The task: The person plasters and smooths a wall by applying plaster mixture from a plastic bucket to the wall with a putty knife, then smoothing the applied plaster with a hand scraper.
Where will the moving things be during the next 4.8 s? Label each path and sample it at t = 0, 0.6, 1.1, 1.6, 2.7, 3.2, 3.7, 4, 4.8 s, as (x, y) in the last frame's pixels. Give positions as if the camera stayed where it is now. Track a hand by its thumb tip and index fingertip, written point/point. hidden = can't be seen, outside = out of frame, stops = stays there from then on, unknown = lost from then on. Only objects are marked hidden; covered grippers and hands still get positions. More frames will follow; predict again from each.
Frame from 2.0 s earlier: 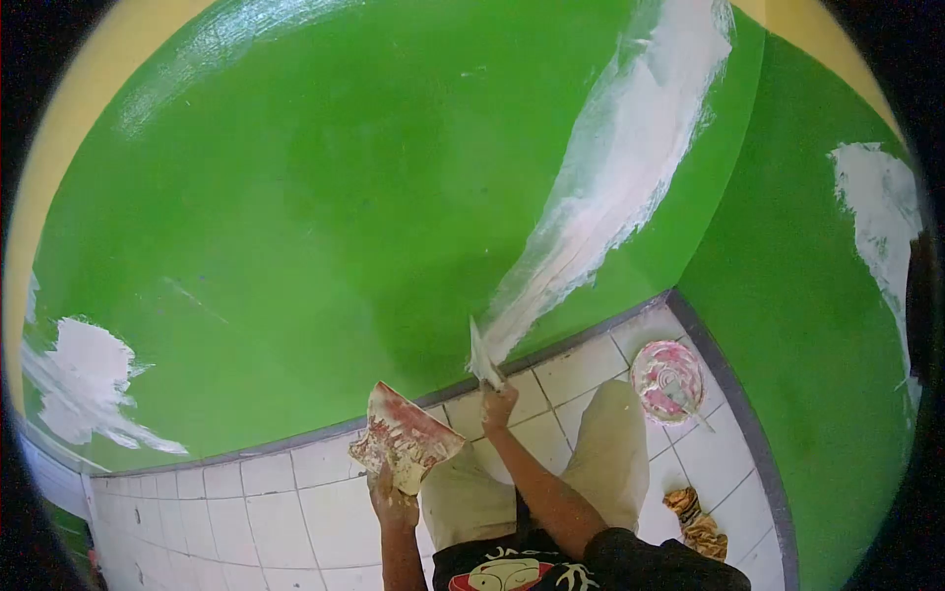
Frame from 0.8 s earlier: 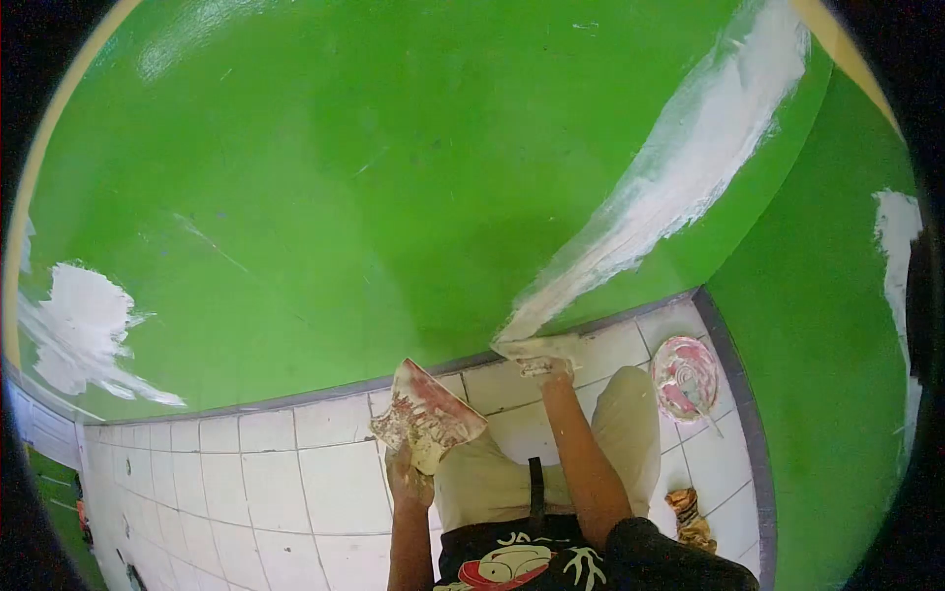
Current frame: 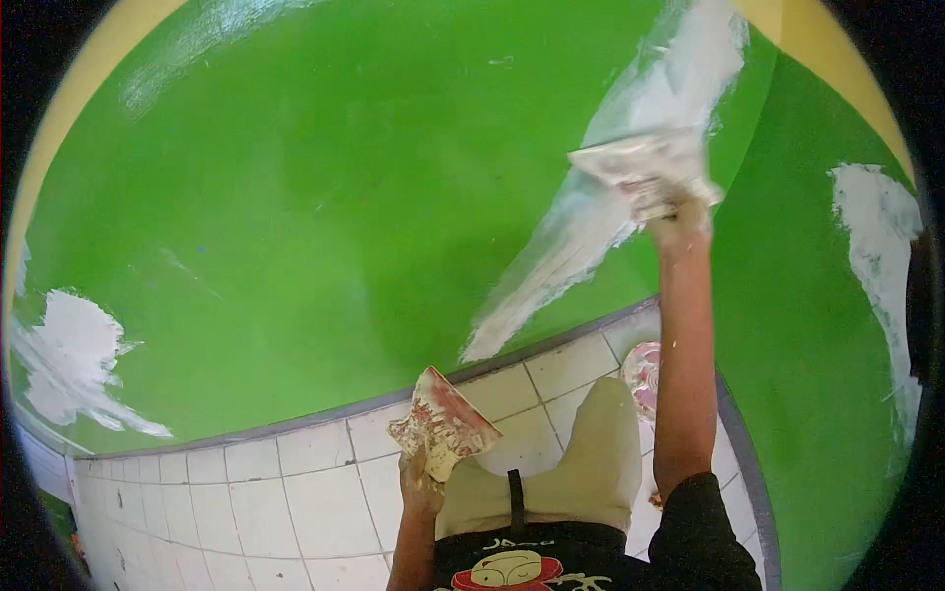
red plaster-covered hand scraper: (443, 424) (441, 423) (442, 425) (443, 422) (509, 384) (501, 402) (500, 411) (510, 414) (554, 423)
pale plaster-covered hand scraper: (647, 170) (532, 271) (730, 130) (521, 321) (575, 402) (565, 372) (679, 407) (668, 435) (674, 381)
left hand: (421, 445)/(428, 428) (417, 445)/(423, 426) (414, 445)/(421, 429) (416, 440)/(424, 421) (478, 401)/(486, 387) (469, 412)/(490, 395) (468, 417)/(486, 401) (480, 420)/(496, 409) (517, 423)/(533, 415)
right hand: (674, 185)/(662, 174) (534, 299)/(538, 274) (723, 165)/(730, 144) (528, 341)/(533, 323) (585, 420)/(584, 405) (574, 403)/(570, 396) (701, 410)/(695, 403) (691, 431)/(690, 422) (706, 397)/(708, 386)

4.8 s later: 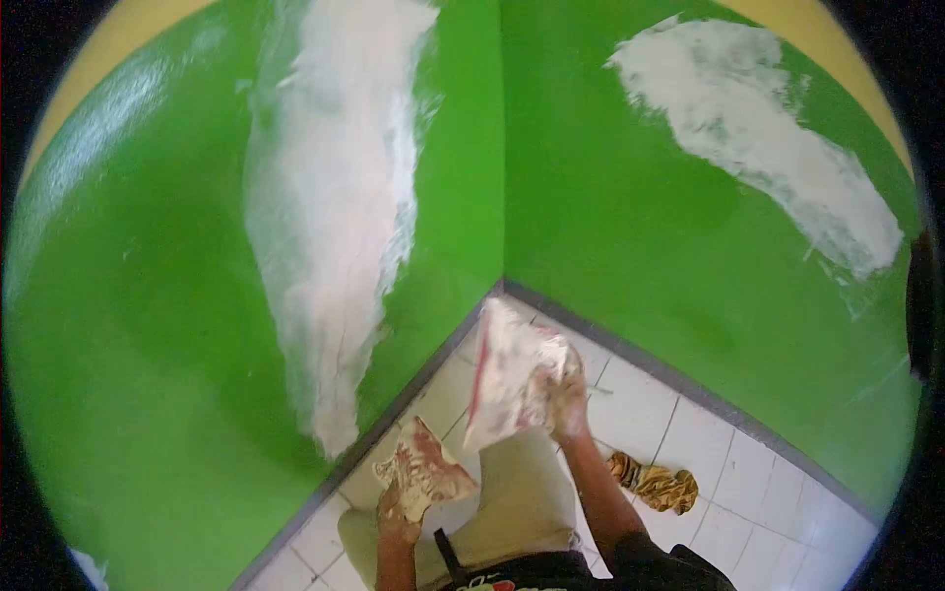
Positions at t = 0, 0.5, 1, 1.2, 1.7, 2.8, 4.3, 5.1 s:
red plaster-covered hand scraper: (422, 468) (418, 397) (482, 381) (497, 370) (554, 344) (577, 274) (586, 233) (573, 263)
pale plaster-covered hand scraper: (514, 374) (496, 426) (777, 310) (840, 298) (750, 149) (862, 257) (612, 369) (572, 397)
left hand: (389, 487)/(401, 471) (394, 426)/(403, 414) (476, 407)/(472, 383) (502, 403)/(493, 377) (559, 383)/(542, 350) (551, 258)/(566, 262) (557, 225)/(570, 228) (549, 256)/(560, 256)
right hand: (556, 371)/(555, 357) (548, 444)/(530, 430) (787, 326)/(786, 319) (833, 307)/(835, 303) (741, 177)/(755, 147) (847, 274)/(848, 274) (632, 378)/(624, 376) (592, 402)/(587, 402)

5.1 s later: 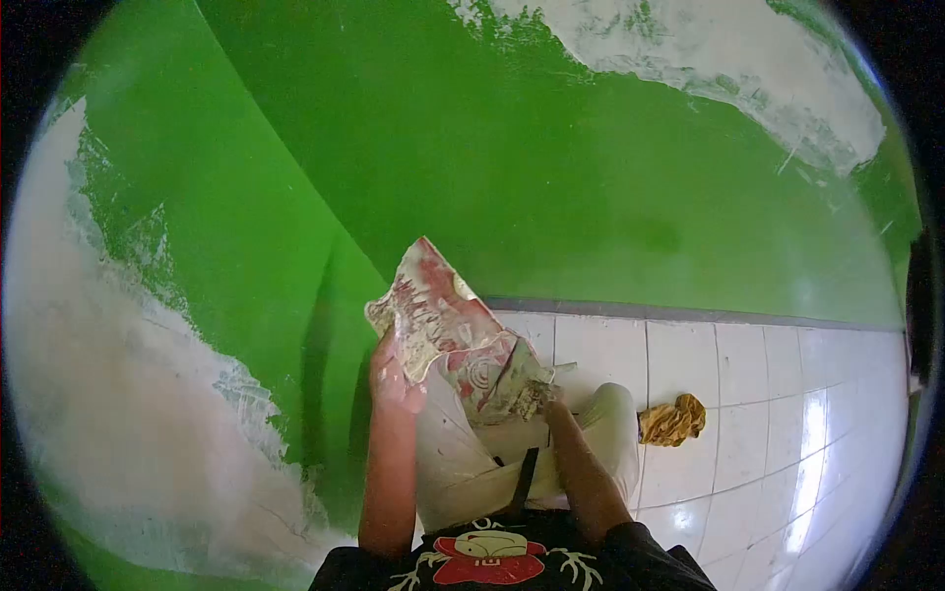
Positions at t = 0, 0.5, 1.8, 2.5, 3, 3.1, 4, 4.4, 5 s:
red plaster-covered hand scraper: (431, 310) (423, 315) (387, 321) (404, 315) (356, 354) (382, 347) (391, 365) (387, 371) (401, 350)
pale plaster-covered hand scraper: (520, 384) (533, 381) (470, 271) (465, 264) hidden hidden hidden hidden (64, 483)
left hand: (393, 323)/(411, 307) (391, 327)/(409, 311) (349, 346)/(366, 327) (396, 364)/(388, 332) (352, 393)/(349, 367) (375, 388)/(374, 366) (367, 392)/(379, 371) (358, 398)/(373, 375) (372, 396)/(387, 373)
right hand: (544, 381)/(539, 381) (562, 373)/(552, 373) (488, 392)/(483, 360) (459, 338)/(456, 318) unknown

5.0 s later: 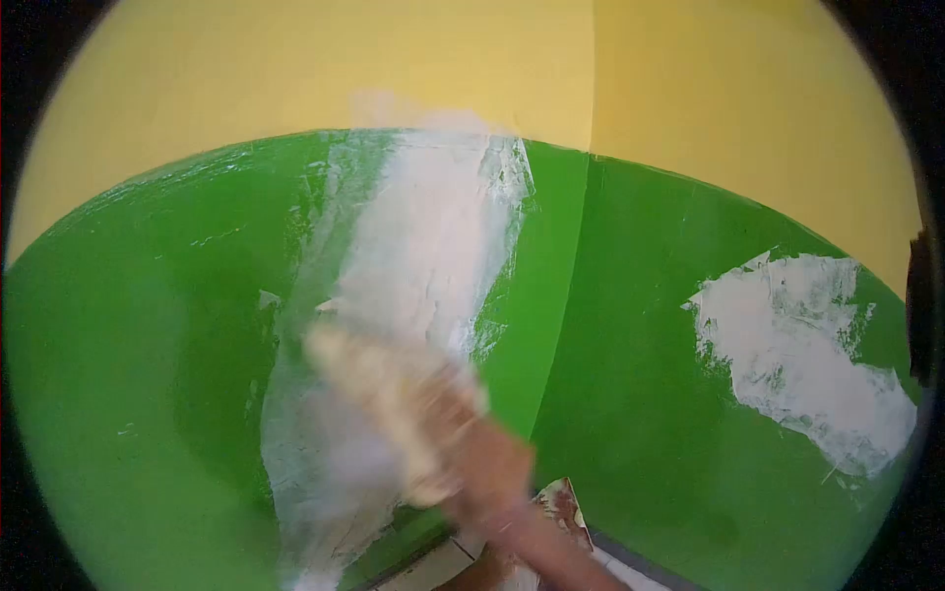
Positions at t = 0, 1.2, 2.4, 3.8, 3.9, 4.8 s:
red plaster-covered hand scraper: (561, 510) (541, 524) (535, 515) (487, 490) (486, 490) (484, 511)
pale plaster-covered hand scraper: (393, 396) (486, 184) (516, 148) (506, 171) (484, 267) (492, 306)
left hand: (525, 523)/(537, 518) (526, 528)/(536, 520) (513, 522)/(525, 514) (452, 495)/(470, 479) (461, 505)/(470, 484) (465, 526)/(469, 507)
right hand: (446, 444)/(433, 385) (507, 236)/(507, 199) (549, 211)/(534, 166) (519, 231)/(515, 186) (500, 307)/(486, 272) (519, 372)/(517, 336)

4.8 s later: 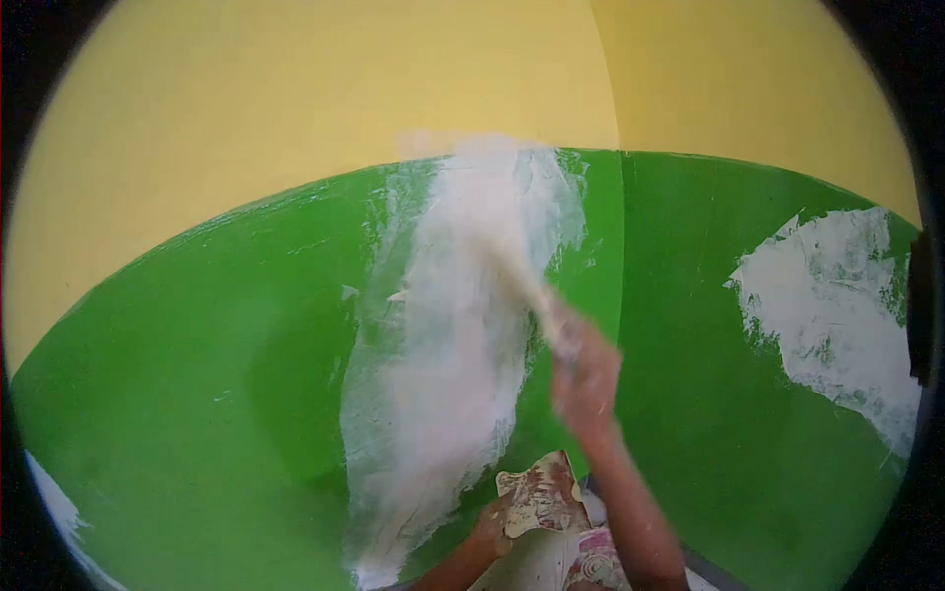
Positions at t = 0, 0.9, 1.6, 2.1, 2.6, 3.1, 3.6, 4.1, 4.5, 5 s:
red plaster-covered hand scraper: (542, 496) (567, 520) (593, 508) (569, 513) (569, 511) (561, 490) (562, 493) (544, 471) stops
pale plaster-covered hand scraper: (527, 290) (587, 466) (498, 352) (441, 460) (414, 505) (641, 508) (605, 525) (595, 497) stops
left hand: (523, 510)/(529, 493) (562, 502)/(579, 497) (563, 526)/(578, 521) (546, 528)/(561, 524) (544, 524)/(560, 522) (530, 469)/(557, 479) (537, 474)/(558, 479) (516, 455)/(533, 459) (509, 446)/(528, 451) (514, 449)/(535, 455)
right hand: (557, 346)/(549, 312) (591, 508)/(599, 498) (489, 398)/(502, 364) (461, 515)/(458, 483) (438, 542)/(430, 521) (609, 536)/(619, 533) outside unknown

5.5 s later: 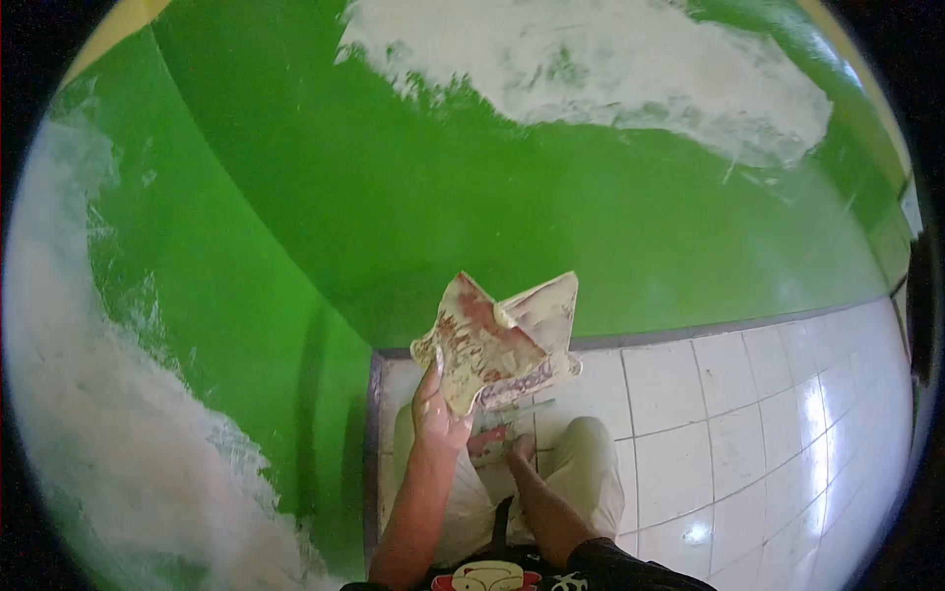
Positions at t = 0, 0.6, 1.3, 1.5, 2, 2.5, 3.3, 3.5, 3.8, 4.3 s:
red plaster-covered hand scraper: (474, 343) (478, 345) (473, 353) (473, 360) (486, 348) (530, 329) (559, 327) (528, 332) (501, 361) (511, 376)
pale plaster-covered hand scraper: (543, 325) (550, 336) (551, 376) (554, 382) (553, 376) (590, 351) (687, 320) (672, 316) (619, 337) (608, 357)
pink plastic plaster bucket: (495, 434) (514, 418) (533, 404) (527, 405) (595, 374) (611, 372) (583, 372) stops
left hand: (437, 359)/(458, 344) (440, 359)/(462, 346) (433, 350)/(462, 345) (429, 353)/(460, 348) (449, 327)/(477, 328) (498, 311)/(524, 313) (525, 336)/(546, 321) (495, 337)/(513, 324) (483, 362)/(491, 355) (501, 374)/(504, 363)
right hand: (509, 439)/(514, 440) (555, 420)/(566, 424) (553, 459)/(546, 455) (532, 447)/(523, 440) (586, 427)/(583, 416) (575, 420)/(580, 407) (705, 353)/(691, 352) (701, 312)/(691, 311) (639, 319)/(640, 318) (625, 344)/(630, 340)

